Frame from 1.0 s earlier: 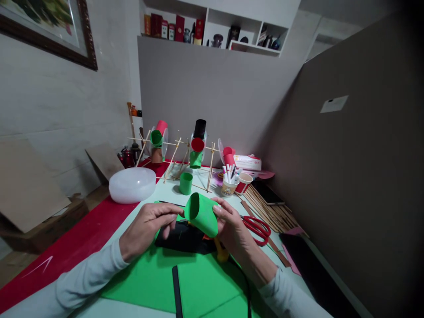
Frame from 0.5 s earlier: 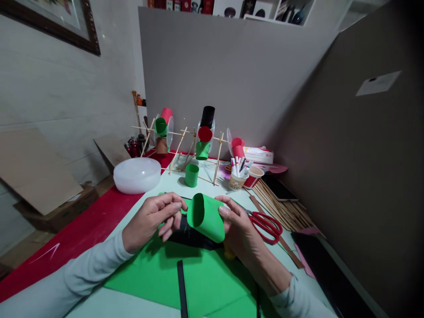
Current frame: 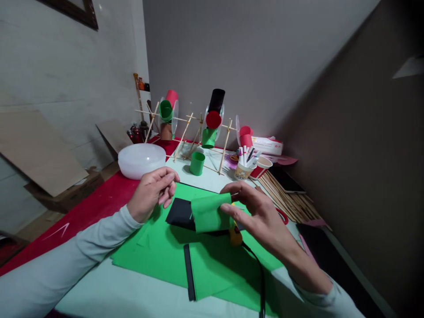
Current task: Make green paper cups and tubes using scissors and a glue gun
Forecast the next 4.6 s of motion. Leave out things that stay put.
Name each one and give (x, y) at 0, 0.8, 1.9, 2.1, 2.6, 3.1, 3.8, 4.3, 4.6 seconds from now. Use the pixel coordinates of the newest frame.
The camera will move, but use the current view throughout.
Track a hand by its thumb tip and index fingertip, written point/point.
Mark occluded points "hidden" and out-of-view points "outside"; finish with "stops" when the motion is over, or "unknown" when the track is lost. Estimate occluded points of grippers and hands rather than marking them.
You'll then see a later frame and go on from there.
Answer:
large green paper tube: (211, 213) (188, 243) stops
left hand: (181, 174)/(179, 182) (189, 184)/(190, 187) (179, 199)/(203, 179) (182, 201)/(206, 182) (181, 203)/(207, 183) (178, 222)/(208, 181) (186, 216)/(210, 189) (184, 225)/(214, 196) (179, 239)/(214, 190)
right hand: (221, 206)/(222, 196) (201, 193)/(197, 185) (180, 209)/(182, 223) (185, 211)/(187, 227) (184, 211)/(187, 228) (178, 217)/(167, 214) (183, 220)/(181, 233) (181, 223)/(176, 239) (183, 227)/(177, 244)

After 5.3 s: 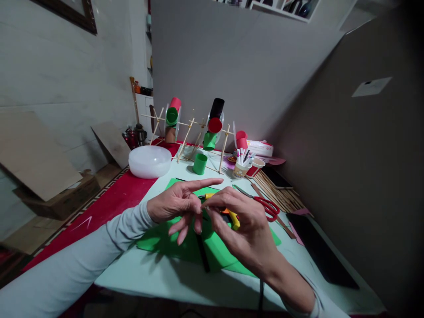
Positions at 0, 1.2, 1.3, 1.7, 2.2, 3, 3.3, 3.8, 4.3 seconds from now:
large green paper tube: (206, 227) (206, 227) (206, 227) (211, 219) (219, 194) (224, 193) (218, 199) (218, 207) (215, 219)
left hand: (203, 204)/(220, 180) (203, 189)/(208, 184) (203, 186)/(208, 189) (210, 224)/(210, 227) (204, 187)/(202, 192) (207, 184)/(201, 179) (214, 205)/(208, 196) (214, 206)/(205, 199) (215, 199)/(208, 207)
right hand: (209, 210)/(200, 216) (274, 216)/(282, 238) (297, 223)/(311, 252) (349, 288)/outside (244, 198)/(240, 193) (220, 198)/(220, 192) (218, 202)/(217, 198) (222, 198)/(223, 211) (213, 209)/(216, 222)

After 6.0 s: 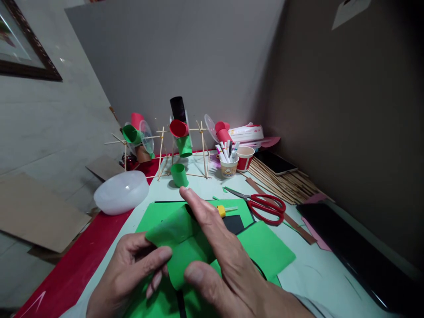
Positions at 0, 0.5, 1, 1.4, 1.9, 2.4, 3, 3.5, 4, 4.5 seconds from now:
large green paper tube: (180, 244) (177, 232) (181, 249) (172, 276) (169, 267) (165, 269) (160, 275) (156, 268) (162, 254) (163, 250)
left hand: (175, 246)/(167, 273) (171, 238)/(167, 261) unknown
right hand: (183, 270)/(185, 193) (192, 225)/(194, 191) (189, 233)/(185, 232) (176, 259)/(177, 242) (182, 251)/(182, 261) (182, 251)/(181, 266) (182, 251)/(182, 268) (174, 273)/(172, 233) (175, 256)/(186, 249) (181, 255)/(185, 227)

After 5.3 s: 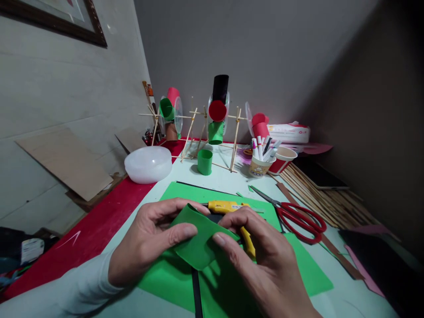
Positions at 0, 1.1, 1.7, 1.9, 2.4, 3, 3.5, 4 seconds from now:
large green paper tube: (201, 236) (189, 278) (201, 235) (203, 231) (203, 232) (198, 231) (190, 226) (189, 221)
left hand: (202, 224)/(207, 214) (194, 211)/(207, 211) (201, 221)/(192, 211) (200, 217)/(192, 214) (204, 218)/(195, 214) (206, 221)/(199, 220) (200, 211)/(194, 203) (194, 208)/(196, 193)
right hand: (217, 232)/(222, 236) (215, 250)/(212, 256) (225, 234)/(218, 206) (216, 230)/(212, 208) (217, 224)/(210, 220) (214, 225)/(204, 220) (254, 205)/(243, 201) (291, 224)/(283, 216)

